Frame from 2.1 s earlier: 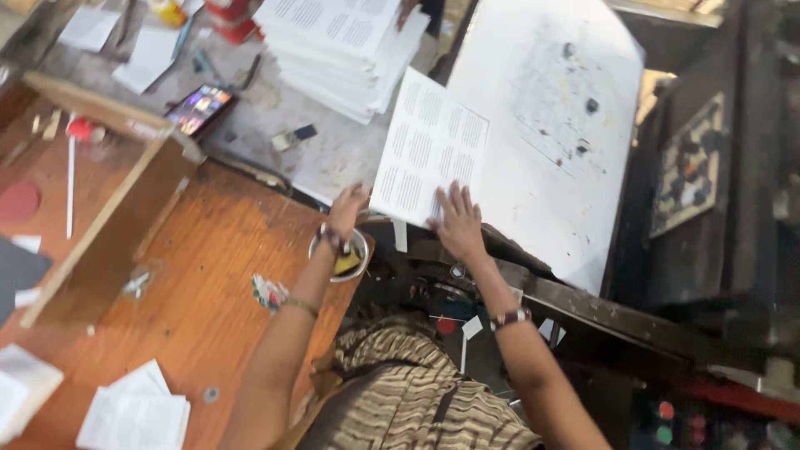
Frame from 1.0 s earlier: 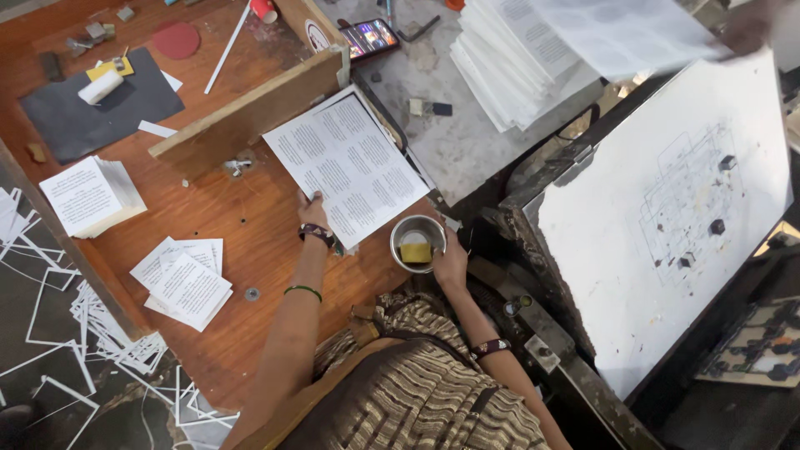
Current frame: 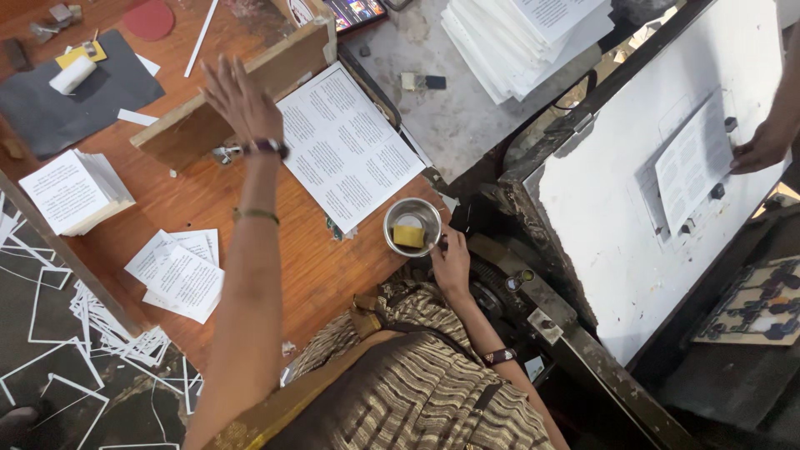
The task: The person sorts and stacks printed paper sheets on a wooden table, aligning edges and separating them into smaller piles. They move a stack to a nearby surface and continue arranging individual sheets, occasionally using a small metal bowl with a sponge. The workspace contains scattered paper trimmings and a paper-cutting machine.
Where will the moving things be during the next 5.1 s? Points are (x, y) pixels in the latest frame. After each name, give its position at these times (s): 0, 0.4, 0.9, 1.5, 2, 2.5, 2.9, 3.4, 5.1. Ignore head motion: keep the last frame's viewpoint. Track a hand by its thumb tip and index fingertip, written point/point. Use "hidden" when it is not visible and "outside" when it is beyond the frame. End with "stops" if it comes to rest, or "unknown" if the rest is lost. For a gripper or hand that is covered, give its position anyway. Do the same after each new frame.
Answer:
yellow sponge: (408, 235) (408, 235) (408, 235) (390, 237) (404, 235) stops
printed paper sheet: (694, 160) (694, 160) (694, 160) (694, 160) hidden hidden hidden (598, 133) (327, 149)
left hand: (265, 89)/(237, 52) (259, 70)/(254, 59) (254, 75)/(246, 51) (351, 191)/(349, 177) (378, 187)/(391, 175) (526, 279)/(534, 265) (544, 218)/(550, 215) (492, 149)/(486, 132) (478, 185)/(479, 174)
right hand: (433, 246)/(442, 225) (427, 248)/(435, 224) (413, 245)/(423, 223) (397, 255)/(394, 229) (379, 241)/(387, 211) (641, 213)/(671, 203) outside (504, 208)/(526, 183) unknown

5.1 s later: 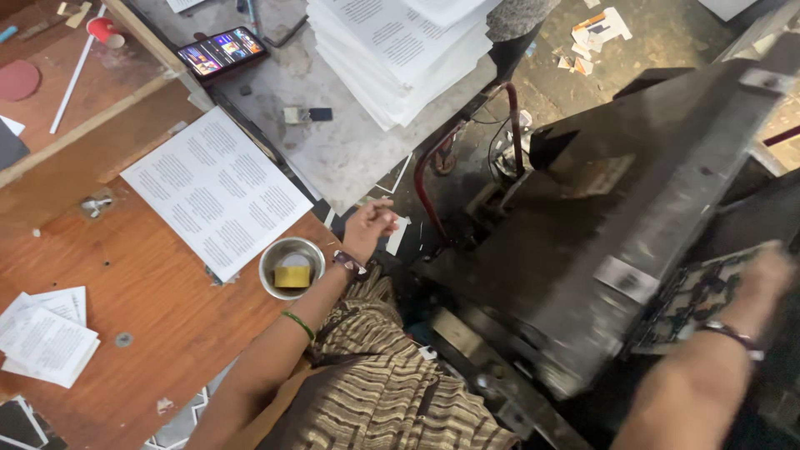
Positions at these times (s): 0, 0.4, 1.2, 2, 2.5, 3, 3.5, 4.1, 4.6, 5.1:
printed paper sheet: hidden (514, 172) (227, 184) (212, 192) stops
printed paper sheet: hidden hidden (398, 24) (398, 24) (398, 24) (398, 24) hidden hidden (622, 231) (344, 168)
left hand: (386, 214)/(389, 202) (412, 192)/(407, 171) (194, 200)/(187, 188) (199, 223)/(176, 211) (218, 226)/(200, 212) (291, 239)/(313, 222) (348, 245)/(355, 231) (381, 237)/(387, 226) (385, 233)/(391, 228) (312, 187)/(305, 169)

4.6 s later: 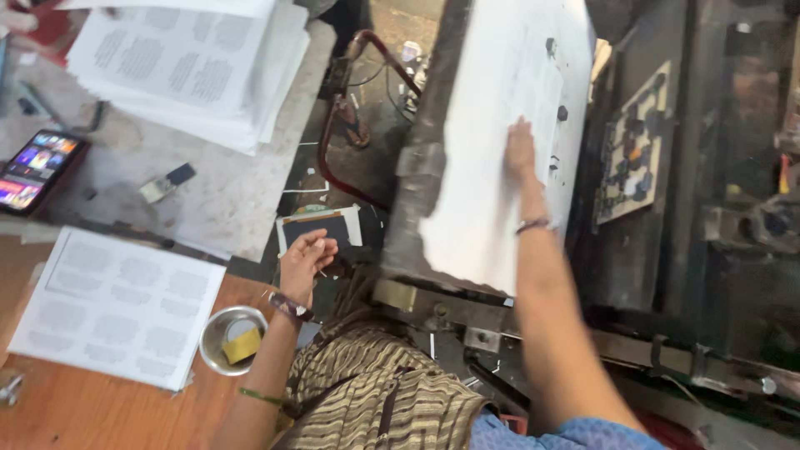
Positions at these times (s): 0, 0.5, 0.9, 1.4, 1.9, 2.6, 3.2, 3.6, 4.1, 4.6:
printed paper sheet: (535, 119) (221, 216) (116, 302) (120, 305) (120, 305) (120, 305) hidden hidden hidden hidden
printed paper sheet: (181, 36) (181, 36) hidden hidden hidden (285, 173) (125, 297) (122, 304) stops
printed paper sheet: hidden hidden (180, 61) (180, 61) (180, 61) (180, 61) hidden hidden hidden (426, 127)
left hand: (319, 242)/(323, 233) (217, 242)/(201, 228) (108, 317)/(80, 310) (84, 332)/(51, 340) (282, 238)/(280, 226) (276, 214)/(257, 200) (119, 318)/(98, 310) (100, 332)/(57, 342) (321, 243)/(323, 232) (322, 199)/(321, 188)
right hand: (511, 119)/(514, 116) (279, 296)/(265, 266) (262, 325)/(242, 300) (342, 249)/(335, 244) unknown

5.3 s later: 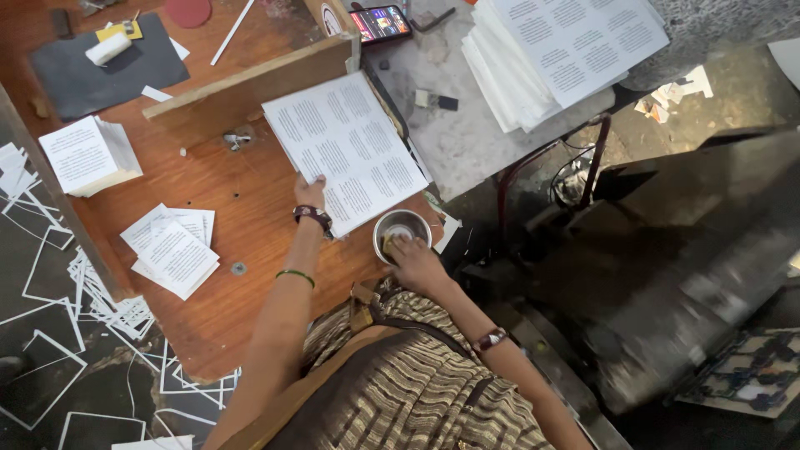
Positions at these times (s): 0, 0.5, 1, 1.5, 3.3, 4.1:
printed paper sheet: hidden hidden hidden (607, 215) (297, 152) (297, 152)
printed paper sheet: (581, 37) (581, 37) (581, 37) (581, 37) hidden (385, 145)
left hand: (323, 163)/(313, 148) (331, 157)/(314, 139) (521, 243)/(525, 239) (510, 213)/(509, 195) (483, 225)/(486, 214) (351, 163)/(330, 145)
right hand: (392, 266)/(390, 239) (504, 235)/(495, 227) outside (575, 239)/(604, 227) unknown

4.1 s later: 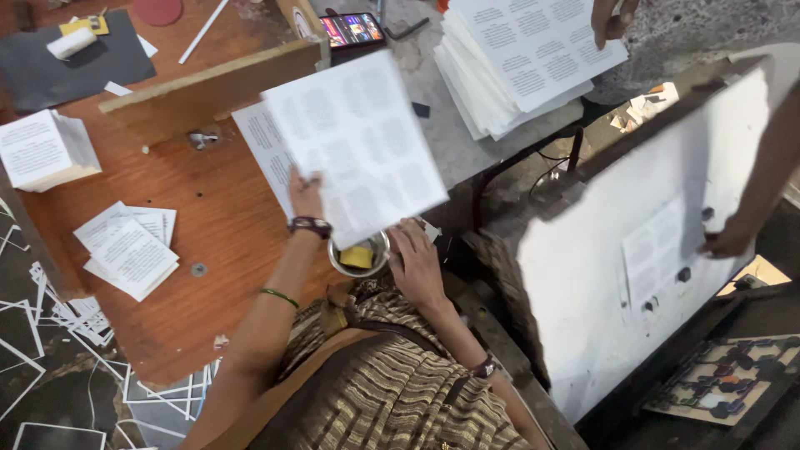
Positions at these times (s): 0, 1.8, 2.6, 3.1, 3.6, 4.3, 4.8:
printed paper sheet: (355, 148) (309, 157) hidden hidden hidden hidden hidden
printed paper sheet: (660, 254) (591, 238) (313, 159) (297, 159) (297, 159) (297, 159) hidden
printed paper sheet: (538, 44) (538, 44) hidden hidden hidden (404, 165) (306, 161)
left hand: (323, 165)/(301, 147) (487, 213)/(486, 198) (277, 164)/(262, 152) (276, 167)/(260, 149) (376, 196)/(371, 178) (358, 180)/(344, 167) (264, 173)/(249, 158)
right hand: (390, 254)/(396, 230) (564, 246)/(581, 242) (390, 265)/(390, 249) (646, 249)/(638, 246) (758, 341)/(769, 340) (406, 243)/(419, 215) (374, 178)/(387, 154)

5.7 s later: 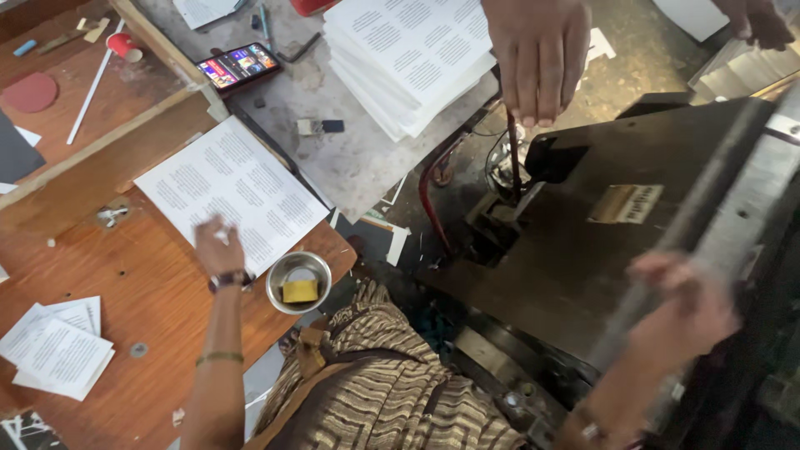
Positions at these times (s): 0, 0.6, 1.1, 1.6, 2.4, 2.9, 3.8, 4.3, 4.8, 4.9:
small steel bowl: (299, 283) (310, 269) (314, 272) (313, 272) (314, 273) (314, 273) (308, 272) stops
left hand: (235, 222)/(218, 218) (292, 267)/(292, 250) (300, 268)/(298, 251) (278, 250)/(288, 237) (288, 220)/(301, 198) (296, 260)/(286, 242) (289, 268)/(285, 254) (276, 263)/(279, 257) (267, 264)/(272, 267) (265, 266)/(271, 270)
right hand: (687, 275)/(664, 274) (315, 299)/(304, 272) (322, 306)/(313, 281) (292, 291)/(291, 273) (293, 275)/(301, 244) (313, 294)/(314, 278) (321, 279)/(316, 272) (332, 277)/(325, 270) (346, 278)/(338, 274) (349, 279)/(342, 275)

